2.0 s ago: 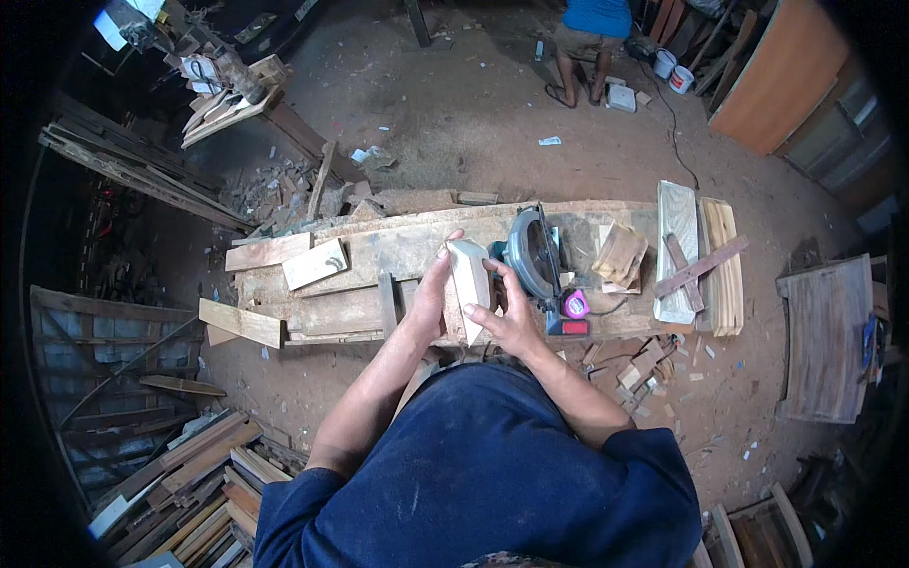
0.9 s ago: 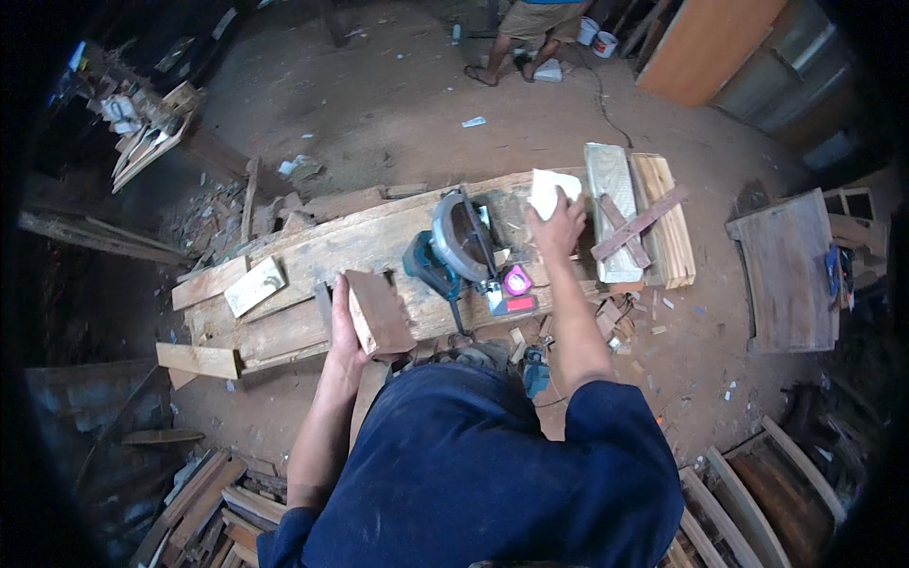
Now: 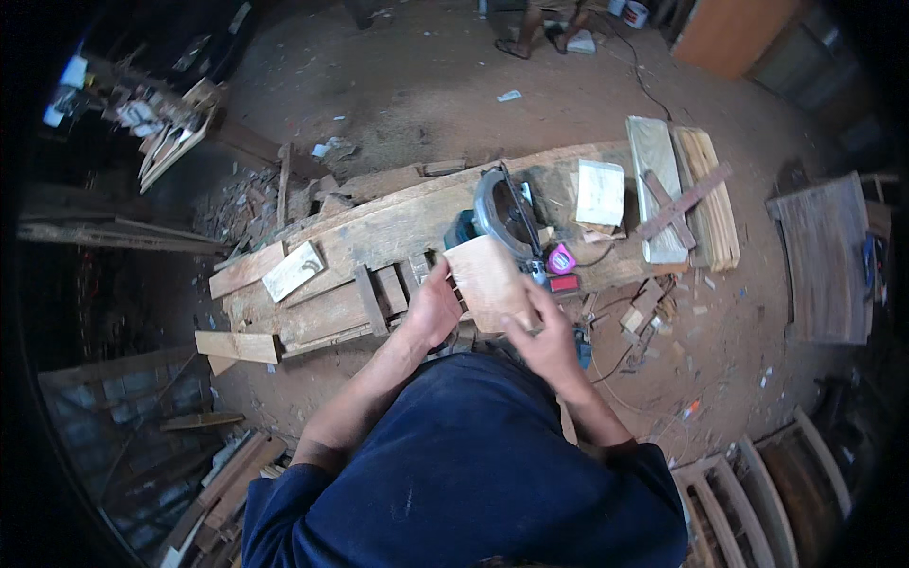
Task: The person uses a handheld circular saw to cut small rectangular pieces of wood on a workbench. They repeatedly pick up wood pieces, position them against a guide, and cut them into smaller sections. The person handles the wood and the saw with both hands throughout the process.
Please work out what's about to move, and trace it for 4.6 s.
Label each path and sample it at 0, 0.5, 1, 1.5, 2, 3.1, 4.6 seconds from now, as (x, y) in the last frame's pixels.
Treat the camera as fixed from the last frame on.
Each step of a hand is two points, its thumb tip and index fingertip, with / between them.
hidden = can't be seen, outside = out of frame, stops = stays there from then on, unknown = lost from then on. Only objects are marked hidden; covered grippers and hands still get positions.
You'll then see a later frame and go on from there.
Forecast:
brown square wood block: (491, 284) (417, 303) (676, 305) hidden hidden hidden hidden
short pale plank with dark knot: (294, 271) (294, 271) (294, 271) (301, 271) (285, 276) (254, 300) (247, 310)
left hand: (444, 255)/(474, 252) (414, 256)/(449, 256) (309, 268)/(331, 266) (305, 269)/(291, 249) (284, 279)/(285, 273) (248, 298)/(252, 292) (250, 310)/(264, 296)
right hand: (509, 318)/(525, 277) (448, 318)/(448, 305) (632, 348)/(624, 341) (491, 413)/(495, 414) (505, 374)/(508, 374) (270, 296)/(277, 313) (239, 334)/(233, 309)

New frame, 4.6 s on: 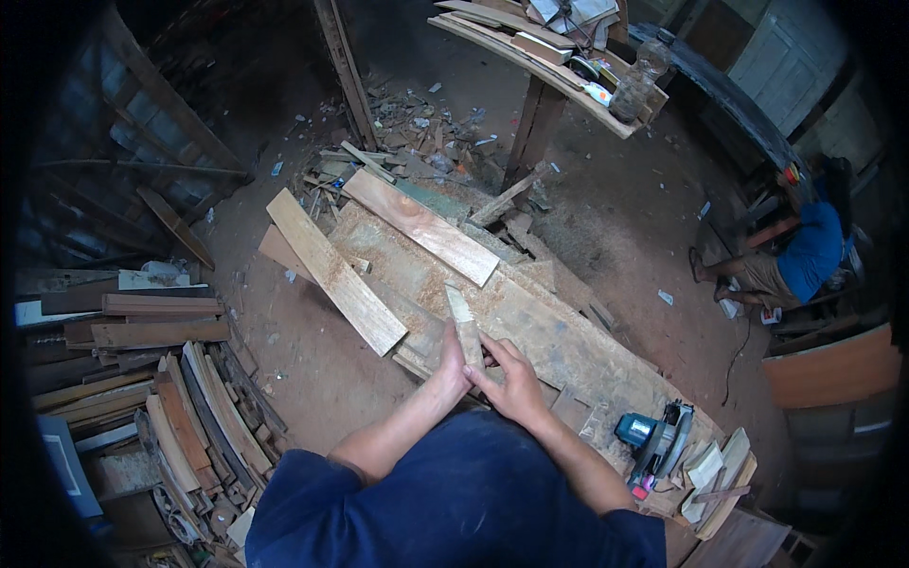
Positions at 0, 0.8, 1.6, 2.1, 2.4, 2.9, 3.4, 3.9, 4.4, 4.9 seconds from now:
short pale plank with dark knot: (466, 329) (450, 329) (429, 312) (443, 306) (471, 313) (493, 316) (525, 346) (517, 361) (499, 369) (479, 380)
left hand: (448, 317)/(480, 324) (433, 321)/(454, 323) (419, 309)/(409, 313) (428, 310)/(428, 309) (470, 322)/(462, 316) (438, 294)/(481, 297) (431, 307)/(462, 301) (448, 343)/(453, 324) (443, 332)/(446, 330) (433, 362)/(426, 345)
right hand: (469, 373)/(481, 334) (523, 425)/(501, 398) (553, 398)/(554, 394) (519, 381)/(527, 365) (504, 363)/(505, 345) (536, 380)/(536, 351) (555, 402)/(591, 366) (553, 400)/(570, 378) (539, 396)/(550, 383) (512, 424)/(521, 415)

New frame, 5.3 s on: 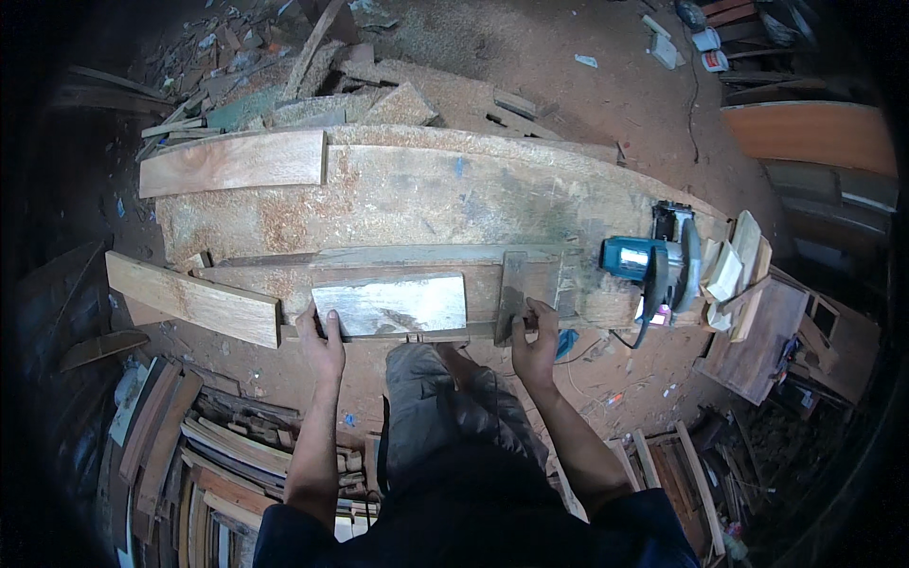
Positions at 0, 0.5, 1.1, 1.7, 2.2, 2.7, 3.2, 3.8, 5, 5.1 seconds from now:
short pale plank with dark knot: (389, 305) (447, 296) (482, 289) (483, 284) (487, 277) (491, 274) stops
teal circular saw: (655, 261) (655, 261) (655, 261) (655, 261) (655, 261) (655, 261) (656, 251) (609, 375) (561, 361) (562, 362)
left hand: (331, 315)/(314, 302) (384, 306)/(367, 291) (448, 320)/(406, 280) (448, 316)/(407, 277) (476, 313)/(481, 263) (478, 309)/(481, 253) (476, 307)/(481, 254) (476, 304)/(485, 255) (473, 304)/(483, 253) (473, 305)/(474, 254)
right hand: (519, 320)/(532, 299) (514, 310)/(532, 290) (552, 291)/(555, 276) (548, 284)/(550, 270) (545, 281)/(547, 267) (605, 300)/(633, 288) (638, 261)/(652, 256) (620, 409)/(623, 397) (574, 393)/(579, 384) (575, 395)/(579, 385)

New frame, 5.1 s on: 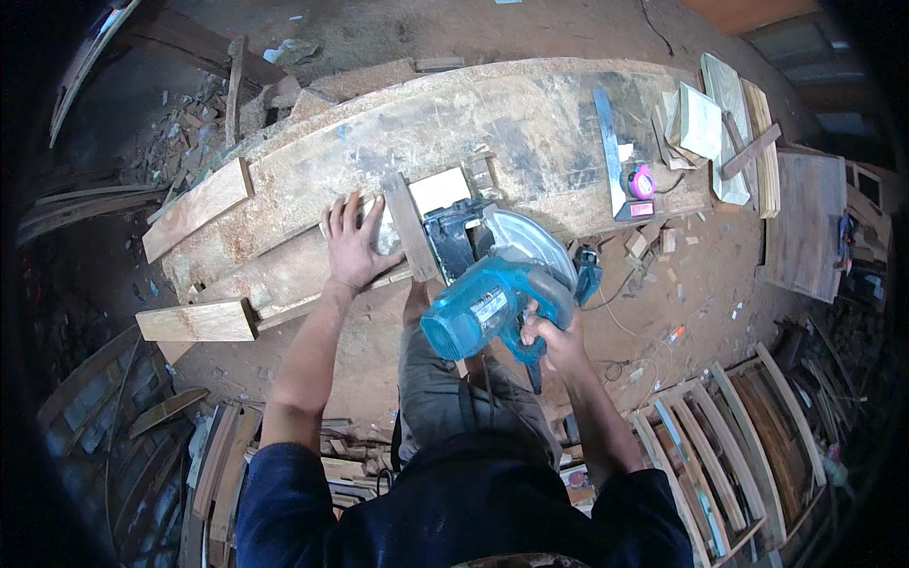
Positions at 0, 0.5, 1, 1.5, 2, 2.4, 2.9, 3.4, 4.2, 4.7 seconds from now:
teal circular saw: (498, 284) (545, 299) (530, 298) (509, 294) (500, 287) (494, 275) (492, 264) (488, 253) (481, 232) (479, 220)
left hand: (400, 252)/(373, 201) (395, 262)/(338, 222) (396, 263)/(342, 222) (400, 253)/(380, 194) (399, 251)/(378, 191) (398, 253)/(379, 192) stops
right hand: (528, 322)/(532, 309) (572, 348)/(571, 327) (562, 347)/(561, 329) (541, 330)/(541, 316) (528, 325)/(530, 314) (522, 313)/(525, 301) (520, 302)/(524, 291) (521, 284)/(521, 280) (518, 257)/(516, 257) (516, 243)/(513, 245)

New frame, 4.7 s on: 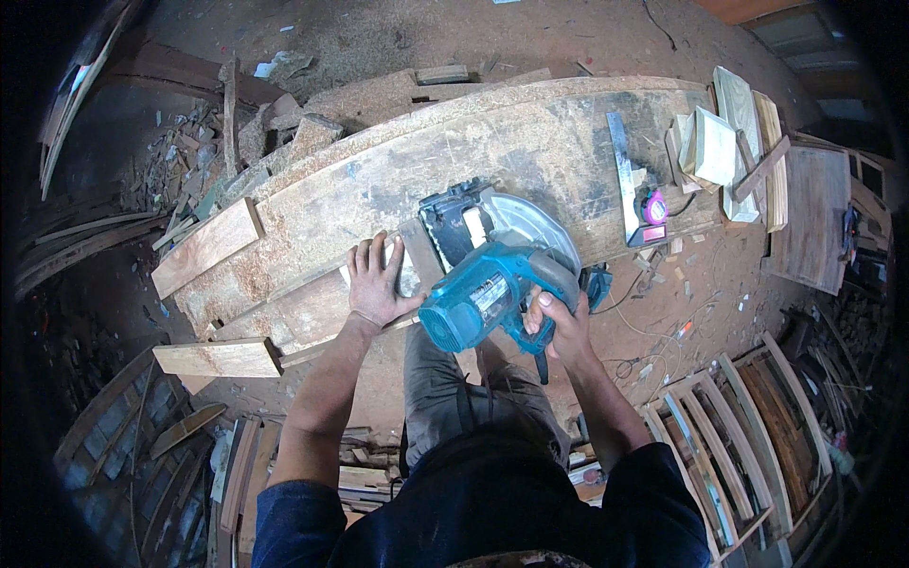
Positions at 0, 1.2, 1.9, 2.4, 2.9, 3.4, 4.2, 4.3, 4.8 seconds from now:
short pale plank with dark knot: (408, 260) (376, 271) (334, 309) (324, 342) (346, 337) (325, 314) (408, 286) (418, 281) (472, 258)
teal circular saw: (500, 268) (477, 223) (581, 168) (578, 171) (578, 171) (578, 171) (577, 173) (579, 173) (598, 174)
narrow pale wood offcut: hidden hidden (492, 230) (498, 226) (699, 316) hidden hidden hidden hidden
left hand: (423, 294)/(397, 240) (425, 297)/(396, 241) (345, 338)/(313, 295) (296, 355)/(324, 348) (340, 362)/(351, 342) (308, 325)/(320, 299) (344, 290)/(349, 285) (354, 287)/(360, 284) (406, 271)/(412, 269)
right hand: (538, 296)/(534, 295) (524, 231)/(509, 228) (546, 203)/(570, 187) (508, 253)/(513, 234) (644, 333)/(640, 324) (358, 345)/(352, 316) (565, 219)/(582, 194) (567, 213)/(580, 190) (583, 229)/(602, 209)

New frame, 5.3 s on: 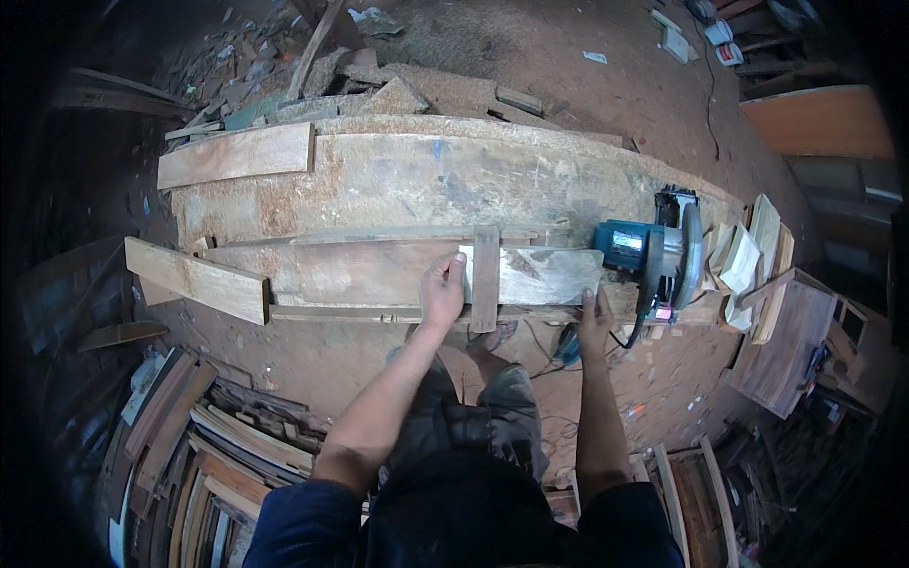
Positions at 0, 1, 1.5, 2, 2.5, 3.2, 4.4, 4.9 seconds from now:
right hand: (588, 292)/(589, 280) (514, 300)/(514, 235) (516, 295)/(514, 233) (517, 298)/(511, 230) (612, 275)/(654, 250) (638, 257)/(649, 254) stops

